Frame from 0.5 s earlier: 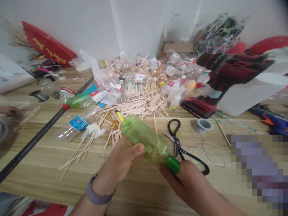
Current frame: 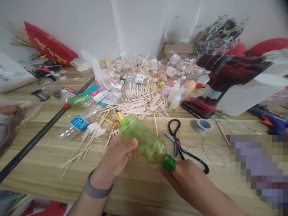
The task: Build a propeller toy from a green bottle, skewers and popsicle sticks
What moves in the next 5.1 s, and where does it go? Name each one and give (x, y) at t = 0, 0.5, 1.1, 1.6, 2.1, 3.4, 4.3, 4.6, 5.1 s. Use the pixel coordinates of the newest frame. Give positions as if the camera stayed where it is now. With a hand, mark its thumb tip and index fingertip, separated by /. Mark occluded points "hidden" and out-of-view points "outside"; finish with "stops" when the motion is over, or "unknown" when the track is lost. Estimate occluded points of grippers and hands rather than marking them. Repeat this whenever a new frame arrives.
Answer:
green plastic bottle without label: (145, 141) (147, 143) (139, 144) (142, 146) (141, 141) (143, 146) (148, 149) (140, 149) (138, 153)
thin piece of string: hidden hidden hidden hidden (175, 169) (172, 137) (171, 144) (164, 150) (152, 159)
left hand: (141, 139)/(143, 133) (142, 137)/(146, 131) (144, 142)/(150, 133) (141, 138)/(148, 133) (137, 134)/(143, 129) (135, 152)/(144, 148) (154, 166)/(151, 138) (146, 154)/(135, 127) (145, 159)/(137, 140)
right hand: (168, 162)/(163, 173) (176, 171)/(167, 176) (167, 161)/(166, 172) (173, 174)/(169, 185) (182, 173)/(176, 173) (182, 128)/(183, 134) (181, 125)/(183, 135) (184, 125)/(186, 134) (180, 130)/(179, 140)

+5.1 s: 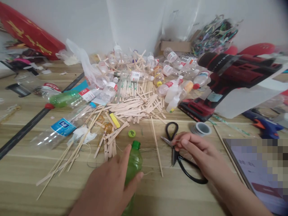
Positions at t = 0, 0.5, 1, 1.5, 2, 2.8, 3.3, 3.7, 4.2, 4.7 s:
green plastic bottle without label: (133, 171) (123, 202) (123, 202) (123, 202) (123, 202) (123, 202) (123, 202) (123, 202) (123, 202) outside
lime green bottle cap: (132, 133) (132, 132) (131, 129) (158, 164) (154, 149) (156, 154) (157, 147) (168, 143) (170, 129) (191, 128)
skewer with popsicle-stick propeller: (156, 141) (156, 141) (156, 142) (169, 121) (228, 135) (218, 139) (171, 142) (178, 138) (155, 162) (179, 166)
left hand: (140, 171)/(131, 147) (131, 133)/(132, 134) (132, 131)/(132, 129) (160, 173)/(158, 166) (165, 163)/(155, 149) (170, 168)/(156, 151) (169, 154)/(166, 140) (161, 142)/(161, 135) (166, 150)/(170, 144) (127, 170)/(119, 148)
right hand: (181, 139)/(179, 149) (180, 136)/(176, 135) (151, 128)/(160, 135) (162, 112)/(173, 123) (249, 119)/(231, 126) (231, 128)/(215, 134) (164, 158)/(156, 136) (169, 149)/(163, 135) (168, 141)/(153, 135) (185, 127)/(175, 130)

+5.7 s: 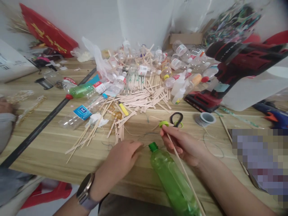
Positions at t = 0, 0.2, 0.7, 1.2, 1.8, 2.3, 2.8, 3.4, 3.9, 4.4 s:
green plastic bottle without label: (173, 182) (173, 182) (173, 182) (173, 182) (173, 182) (173, 182) (149, 178) (120, 184) hidden hidden
lime green bottle cap: (164, 124) (163, 125) (204, 126) (235, 201) (242, 141) (208, 122) (228, 171) (177, 160) (261, 133) (262, 133)
skewer with popsicle-stick propeller: (179, 159) (179, 161) (174, 138) (203, 161) (217, 129) (199, 118) (214, 155) (175, 154) (238, 125) (236, 124)
thin piece of string: (146, 134) (146, 135) (150, 131) (157, 133) (168, 137) (182, 151) (167, 123) (159, 137) (124, 157) (113, 152)
left hand: (137, 150)/(142, 150) (141, 139)/(145, 142) (146, 123)/(149, 121) (149, 138)/(149, 128) (157, 120)/(162, 120) (166, 134)/(166, 119) (155, 167)/(164, 140) (130, 175)/(141, 132) unknown
right hand: (161, 125)/(160, 135) (160, 126)/(160, 137) (193, 128)/(184, 128) (207, 177)/(196, 167) (207, 122)/(199, 120) (190, 112)/(178, 112) (195, 150)/(184, 147) (163, 147)/(159, 151) (212, 120)/(206, 125) (214, 119)/(209, 121)

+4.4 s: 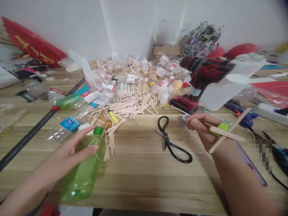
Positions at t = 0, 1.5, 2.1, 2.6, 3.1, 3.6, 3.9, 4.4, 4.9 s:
green plastic bottle without label: hidden (112, 155) (105, 146) (116, 135) (125, 124) (117, 128) stops
lime green bottle cap: (222, 129) (204, 128) (198, 132) (187, 132) (190, 136) (187, 135) (195, 121) (196, 119) (162, 123)
skewer with popsicle-stick propeller: (205, 123) (178, 128) (175, 131) (169, 132) (173, 134) (174, 133) (174, 124) (177, 138) (150, 145)
thin piece of string: (100, 162) (131, 166) (133, 128) (143, 158) (130, 167) (160, 133) (134, 166) (130, 163) (129, 167)
right hand: (189, 120)/(186, 122) (177, 120)/(174, 126) (171, 124)/(168, 130) (164, 126)/(161, 131) (165, 127)/(162, 131) (162, 127)/(159, 130) (181, 112)/(165, 121) (172, 119)/(156, 120) (147, 125)/(140, 125)

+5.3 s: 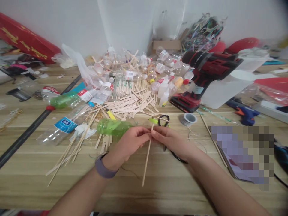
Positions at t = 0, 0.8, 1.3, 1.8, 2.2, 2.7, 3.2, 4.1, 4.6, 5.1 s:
lime green bottle cap: (154, 121) (153, 124) (151, 125) (150, 124) (150, 123) (151, 124) (147, 122) (152, 124) (151, 126) (150, 127)
left hand: (153, 134)/(153, 138) (151, 142)/(151, 145) (151, 141)/(149, 146) unknown
right hand: (149, 131)/(147, 139) (150, 132)/(152, 140) (159, 172)/(155, 186) (168, 150)/(161, 158) (154, 139)/(152, 135) (153, 141)/(150, 140) (149, 143)/(151, 147) (149, 148)/(159, 155) (156, 146)/(156, 154) (156, 145)/(154, 148)

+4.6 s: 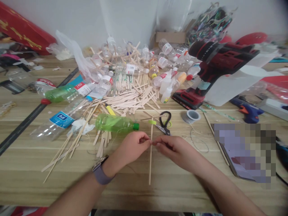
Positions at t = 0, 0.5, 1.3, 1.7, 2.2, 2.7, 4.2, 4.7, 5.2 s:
lime green bottle cap: (152, 122) (152, 123) (163, 128) (160, 125) (164, 124) (160, 122) (154, 126) (154, 127) (155, 130)
skewer with popsicle-stick propeller: (151, 151) (152, 151) (152, 139) (148, 145) (149, 144) (148, 143) (150, 152) (149, 153) (153, 155)
thin piece of string: (132, 169) (133, 171) (118, 134) (159, 139) hidden hidden (151, 139) (151, 140) (149, 143)
left hand: (152, 141)/(150, 147) (153, 144)/(150, 148) (150, 143)/(147, 147) (151, 140)/(149, 145) (156, 139)/(154, 148) (155, 137)/(151, 143) (153, 139)/(149, 145) (153, 137)/(145, 143) (153, 142)/(149, 147)
right hand: (157, 143)/(157, 151) (158, 142)/(155, 145) (154, 142)/(149, 142) (166, 134)/(165, 149) (151, 138)/(146, 124) (148, 138)/(148, 139) (160, 147)/(157, 152) (160, 149)/(157, 157) (154, 143)/(148, 145)

